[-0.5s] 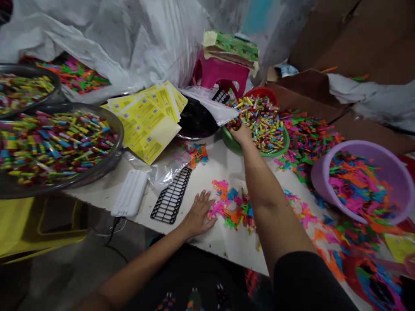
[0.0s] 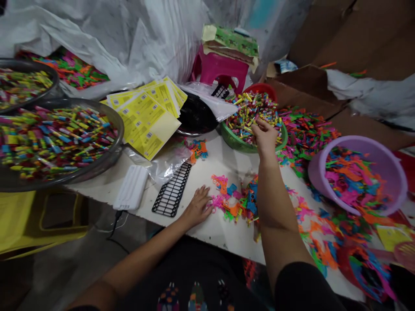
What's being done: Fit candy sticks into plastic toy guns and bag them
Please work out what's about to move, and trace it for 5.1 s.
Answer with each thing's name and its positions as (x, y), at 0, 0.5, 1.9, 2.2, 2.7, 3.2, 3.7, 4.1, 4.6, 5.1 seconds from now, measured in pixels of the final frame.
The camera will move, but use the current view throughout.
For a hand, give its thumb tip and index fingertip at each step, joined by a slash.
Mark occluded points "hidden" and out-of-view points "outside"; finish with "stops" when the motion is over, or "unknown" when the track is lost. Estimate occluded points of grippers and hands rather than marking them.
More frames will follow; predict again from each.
handful of candy sticks: (259, 124) (221, 216) (196, 205) (198, 198) (213, 215) (209, 209) (207, 210) (212, 216) (213, 217) (216, 223)
blue toy gun: hidden (205, 157) (210, 160) (210, 196) (223, 233) (224, 226) (230, 220) (241, 218) (244, 222) (247, 231)
orange toy gun: hidden hidden hidden hidden (251, 207) (244, 214) (239, 217) (241, 219) (243, 225) (244, 233)
left hand: (211, 207)/(213, 199) (220, 220)/(222, 201) (206, 206)/(209, 201) (207, 196)/(208, 191) (226, 218)/(223, 206) (220, 206)/(219, 204) (219, 207)/(216, 207) (222, 209)/(223, 206) (222, 210)/(225, 209) (227, 219)/(226, 222)
right hand: (252, 125)/(253, 121) (223, 220)/(220, 212) (210, 163)/(210, 158) (209, 203)/(208, 188) (241, 210)/(239, 210) (245, 213)/(241, 213) (239, 214)/(234, 212) (236, 221)/(234, 215) (237, 223)/(235, 215) (236, 231)/(230, 222)

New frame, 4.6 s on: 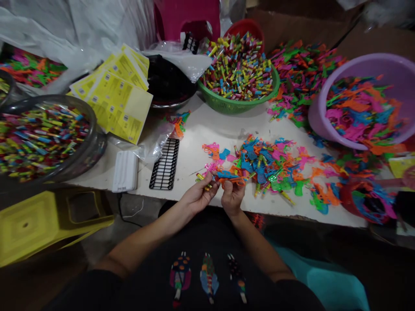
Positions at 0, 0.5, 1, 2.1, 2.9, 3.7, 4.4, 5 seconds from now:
handful of candy sticks: (204, 181) (207, 185) (191, 175) (190, 174) (198, 182) (199, 154) (195, 166) (203, 170)
orange toy pistol: (213, 149) (213, 149) (213, 149) (226, 155) (222, 169) (263, 156) hidden hidden
blue toy pistol: (224, 154) (224, 154) (224, 154) (224, 154) (224, 154) (213, 155) (210, 152) (219, 155)
left hand: (212, 172)/(215, 171) (217, 179)/(217, 182) (205, 170)/(203, 171) (204, 166)/(206, 160) (213, 181)/(216, 191) (199, 154)/(208, 151) (202, 166)/(203, 159) (211, 168)/(210, 164)
right hand: (226, 180)/(224, 174) (224, 187)/(219, 181) unknown

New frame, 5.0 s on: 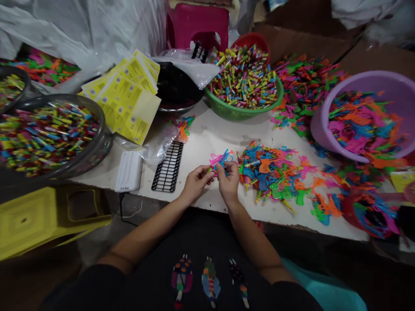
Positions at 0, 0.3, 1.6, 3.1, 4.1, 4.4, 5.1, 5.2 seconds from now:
blue toy pistol: (222, 161) (221, 164) (216, 137) stops
few candy sticks: hidden hidden (235, 101) (205, 180) (195, 173) (194, 172) (207, 183) (206, 181)
green and orange toy gun pair: (227, 180) (227, 180) (227, 180) (217, 168) (229, 150) (225, 142) stops
pink toy pistol: (215, 161) (215, 161) (215, 161) (215, 161) (215, 161) (203, 192) (216, 175) (218, 174)
left hand: (215, 173)/(213, 168) (215, 176)/(215, 172) (199, 167)/(202, 159) (211, 181)/(211, 173) (201, 177)/(197, 166) (198, 175)/(196, 168) (213, 185)/(213, 177) (212, 185)/(212, 176)
right hand: (218, 164)/(222, 166) (215, 167)/(219, 168) (232, 98)/(234, 96) (217, 171)/(222, 175) (224, 171)/(230, 164) (203, 206)/(206, 188) (220, 175)/(220, 178) (221, 174)/(221, 178)

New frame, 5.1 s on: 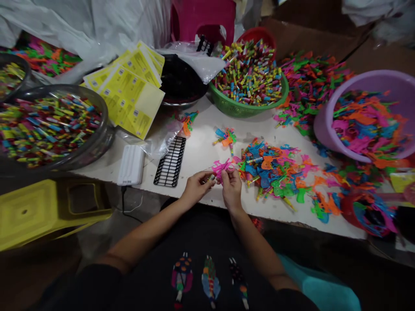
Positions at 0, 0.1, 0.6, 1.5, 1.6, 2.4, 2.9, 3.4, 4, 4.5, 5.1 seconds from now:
black plastic grid rack: (169, 162) (169, 162) (169, 162) (202, 179) stops
few candy sticks: (210, 178) (209, 176) (208, 179) (179, 157) (172, 157) hidden hidden hidden hidden hidden hidden
green and orange toy gun pair: (230, 138) (230, 138) (230, 138) (230, 138) (230, 138) (214, 151) (218, 150) (210, 152) stops
pink toy pistol: (223, 168) (225, 167) (220, 166) (185, 149) (178, 147) (192, 152) (192, 152) (194, 151) stops
orange and blue toy gun pair: hidden hidden hidden hidden hidden hidden hidden hidden (241, 173) (196, 170) (193, 154)
green and blue toy gun pair: hidden hidden hidden hidden hidden hidden hidden hidden (256, 177) (231, 163) (215, 156)
left hand: (216, 181)/(216, 173) (215, 180)/(215, 172) (213, 181)/(215, 174) (192, 157)/(187, 152) (184, 155)/(179, 153) (194, 158)/(190, 157) (195, 159)/(191, 158) (196, 157)/(192, 157) (239, 180)/(235, 178) (199, 171)/(200, 166) (193, 160)/(191, 159)
right hand: (224, 170)/(224, 173) (225, 170)/(224, 173) (224, 168)/(220, 169) (229, 160)/(226, 160) (235, 146)/(233, 148) (207, 157)/(208, 156) (209, 155)/(210, 155) (206, 156)/(206, 157) (247, 174)/(249, 176) (226, 166)/(226, 164) (211, 161)/(210, 159)

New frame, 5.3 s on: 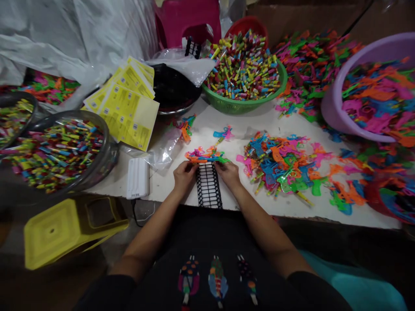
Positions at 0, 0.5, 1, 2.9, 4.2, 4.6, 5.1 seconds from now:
orange and blue toy gun pair: hidden hidden hidden hidden (252, 149) (225, 167) (223, 164)
right hand: (215, 163)/(214, 161) (212, 163)/(213, 164) (218, 163)/(216, 163) (250, 155)/(263, 156) (250, 151)/(248, 148) (223, 169)/(222, 165) (219, 165)/(220, 162)

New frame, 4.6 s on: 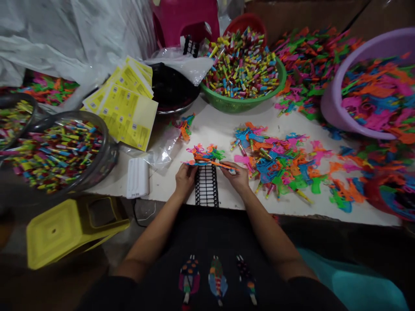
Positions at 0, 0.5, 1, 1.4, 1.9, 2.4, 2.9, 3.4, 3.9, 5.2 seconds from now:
orange and blue toy gun pair: (224, 166) (222, 163) (220, 160) (219, 159) (217, 164) (215, 162) stops
blue toy gun with candy: hidden hidden hidden hidden hidden hidden (240, 138) (236, 136) (219, 170) (197, 177)
pink toy gun with candy: hidden hidden hidden hidden (241, 161) (241, 161) (241, 161) (241, 161) (241, 161) (240, 170)
left hand: (196, 168)/(195, 164) (196, 167)/(195, 166) (197, 166)/(195, 166) (198, 166)/(196, 165) (198, 167)/(196, 167) (198, 168)/(196, 166) (198, 168)/(196, 167) (212, 183)/(214, 181) (221, 180)/(221, 178) (198, 182)/(197, 179)
right hand: (222, 168)/(221, 163) (218, 164)/(219, 161) (216, 164)/(219, 160) (215, 163)/(218, 158) (214, 166)/(215, 168) (212, 164)/(214, 166) (212, 166)/(212, 168) (230, 148)/(234, 146) (230, 179)/(229, 175) (226, 171)/(227, 170)

